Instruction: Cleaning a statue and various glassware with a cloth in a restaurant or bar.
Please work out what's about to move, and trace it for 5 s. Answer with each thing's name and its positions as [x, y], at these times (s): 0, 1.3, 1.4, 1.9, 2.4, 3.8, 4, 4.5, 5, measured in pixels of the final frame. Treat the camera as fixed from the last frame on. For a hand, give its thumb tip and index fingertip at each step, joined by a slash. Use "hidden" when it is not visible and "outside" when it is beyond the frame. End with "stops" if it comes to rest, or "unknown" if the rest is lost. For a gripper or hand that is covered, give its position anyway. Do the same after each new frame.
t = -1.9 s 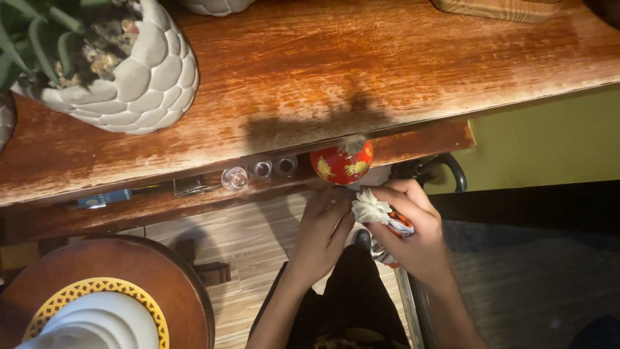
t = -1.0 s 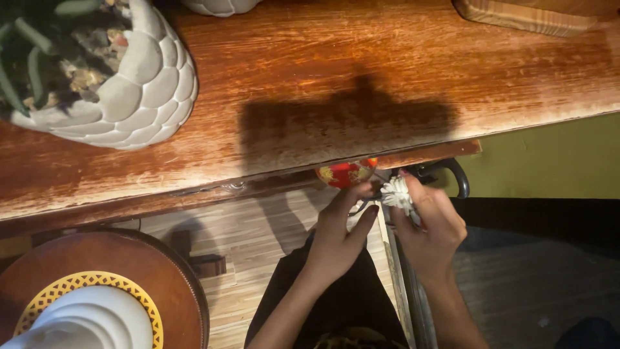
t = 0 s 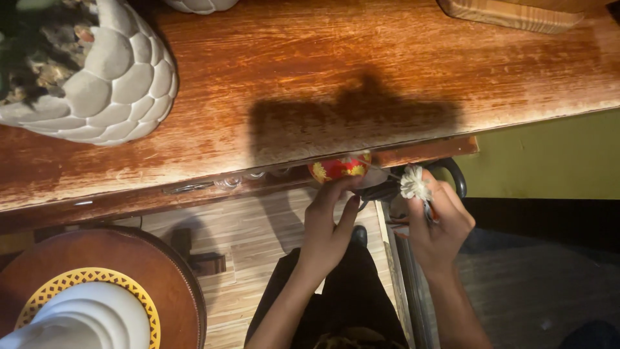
red vase with gold pattern: [339, 169] [324, 180] [324, 180] [341, 166] [341, 166] [449, 172] [461, 157] [466, 143] [466, 135]
white artificial flower: [414, 182] [364, 177] [363, 178] [355, 163] [355, 163] [453, 172] [467, 156] [477, 136] hidden
orange, white and blue cloth: [429, 212] hidden hidden hidden [387, 235] [446, 239] [455, 226] [467, 207] [476, 214]
left hand: [355, 200]/[356, 180] [360, 213]/[352, 179] [360, 211]/[354, 174] [360, 203]/[359, 181] [357, 196]/[333, 172] [432, 197]/[412, 151] [444, 179]/[431, 136] [447, 166]/[426, 141] [452, 183]/[458, 152]
right hand: [416, 192]/[424, 170] [362, 184]/[369, 178] [357, 183]/[365, 166] [367, 202]/[367, 178] [373, 190]/[380, 173] [426, 193]/[471, 154] [436, 178]/[478, 144] [454, 157]/[471, 162] [458, 163]/[467, 142]

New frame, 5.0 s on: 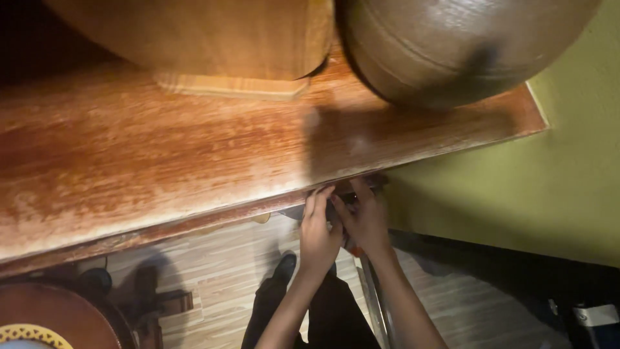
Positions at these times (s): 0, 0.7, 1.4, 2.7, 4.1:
red vase with gold pattern: [318, 172] [283, 165] stops
orange, white and blue cloth: [355, 249] [284, 285] [263, 302] [261, 201] [302, 204]
left hand: [332, 217]/[330, 185] [278, 296]/[278, 266] [245, 307]/[235, 288] [224, 245]/[224, 231] [329, 217]/[325, 208]
right hand: [335, 196]/[345, 173] [286, 227]/[287, 222] [264, 299]/[269, 271] [261, 213]/[260, 196] [329, 213]/[313, 183]

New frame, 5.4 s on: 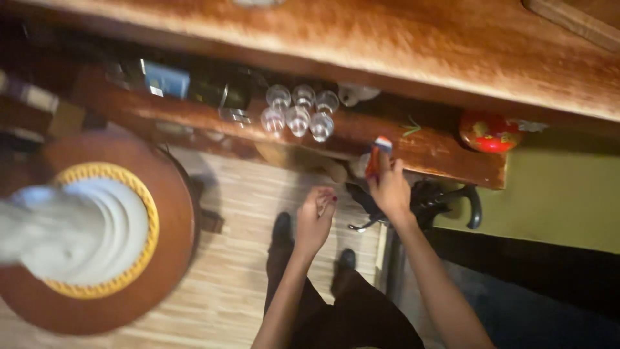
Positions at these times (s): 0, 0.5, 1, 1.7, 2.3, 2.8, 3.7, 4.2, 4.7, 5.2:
orange, white and blue cloth: [378, 158] [322, 154] [327, 153] [335, 154] [316, 162] [370, 174] [285, 147] [335, 164] [363, 166] [394, 167]
clear shot glass: [322, 126] [322, 126] [329, 127] [346, 118] [369, 104] stops
clear shot glass: [297, 121] [297, 121] [297, 121] [308, 133] [317, 143] [335, 133] [368, 116] stops
clear shot glass: [273, 120] [273, 120] [273, 120] [273, 120] [273, 120] [275, 118] [279, 113] [334, 138] hidden hidden
left hand: [332, 202]/[331, 191] [304, 163]/[306, 149] [329, 164]/[324, 133] [328, 154]/[324, 135] [321, 163]/[306, 138] [374, 173]/[371, 164] [281, 147]/[270, 123] [335, 162]/[331, 144] [388, 182]/[383, 180] [385, 162]/[383, 154]
right hand: [371, 176]/[384, 149] [323, 153]/[330, 152] [329, 146]/[335, 145] [338, 156]/[345, 140] [323, 166]/[321, 145] [376, 167]/[384, 162] [288, 145]/[284, 124] [339, 161]/[342, 142] [390, 174]/[396, 171] [406, 162]/[413, 150]

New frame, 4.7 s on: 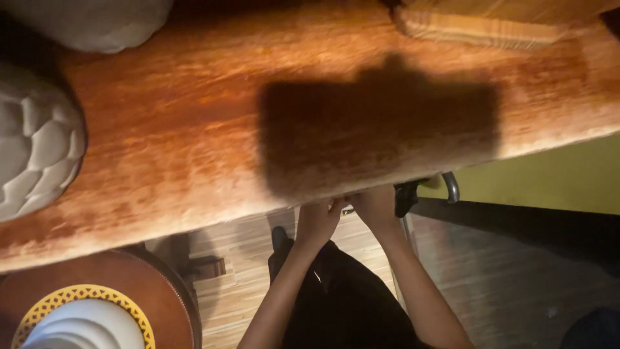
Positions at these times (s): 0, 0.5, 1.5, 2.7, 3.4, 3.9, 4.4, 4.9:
orange, white and blue cloth: [309, 198] [342, 192] [267, 99] [427, 64] [493, 33] [228, 47] [205, 201] outside
left hand: [345, 196]/[340, 192] [331, 185]/[328, 174] [173, 258]/[85, 207] [361, 116]/[315, 20] [300, 77]/outside [317, 219]/[245, 130] [160, 254]/[116, 215] outside
right hand: [346, 183]/[350, 177] [352, 181]/[355, 166] [307, 107]/[319, 36] [442, 125]/[465, 7] [511, 41]/outside [258, 78]/outside [254, 193]/[162, 171] outside

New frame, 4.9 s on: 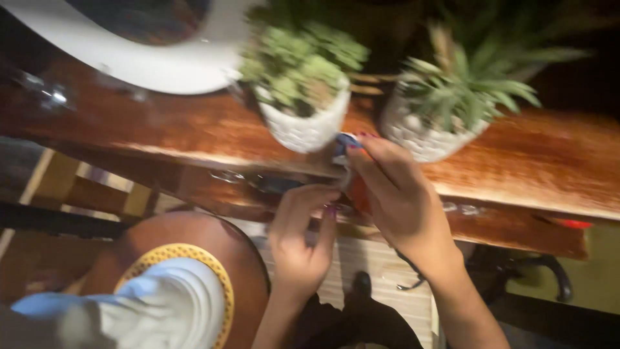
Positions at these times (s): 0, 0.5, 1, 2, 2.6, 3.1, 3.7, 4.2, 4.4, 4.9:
orange, white and blue cloth: [353, 174] [350, 217] [445, 256] [568, 343] [512, 315] [408, 338] outside outside outside outside
left hand: [328, 205]/[333, 191] [366, 231]/[366, 228] [422, 270]/[407, 275] [548, 300]/[543, 297] [506, 321]/[492, 280] outside outside outside outside outside
right hand: [374, 183]/[354, 150] [362, 234]/[363, 217] [428, 286]/[484, 245] [604, 342]/[615, 340] [519, 306]/[503, 290] outside/[399, 338] outside outside outside outside

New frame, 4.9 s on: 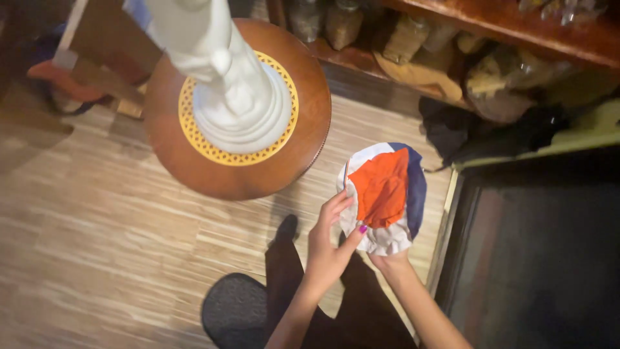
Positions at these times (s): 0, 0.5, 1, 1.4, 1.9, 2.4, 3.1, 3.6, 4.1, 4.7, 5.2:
orange, white and blue cloth: [382, 197] [341, 186] [313, 143] [302, 169] [304, 165] [303, 166] [261, 187] [242, 181] [219, 181] [215, 169] [200, 176]
left hand: [364, 232]/[346, 194] [326, 198]/[320, 177] [304, 175]/[298, 160] [297, 177]/[290, 162] [287, 192]/[282, 178] [277, 198]/[273, 182] [236, 198]/[235, 183] [218, 196]/[219, 182] [201, 191]/[203, 180] [195, 185]/[194, 173] [193, 183]/[192, 177]
right hand: [393, 206]/[385, 184] [352, 184]/[343, 172] [312, 150]/[325, 131] [303, 183]/[307, 163] [304, 175]/[311, 158] [308, 176]/[312, 159] [265, 197]/[269, 180] [241, 190]/[247, 176] [229, 192]/[222, 172] [225, 179]/[221, 160] [207, 187]/[205, 171]

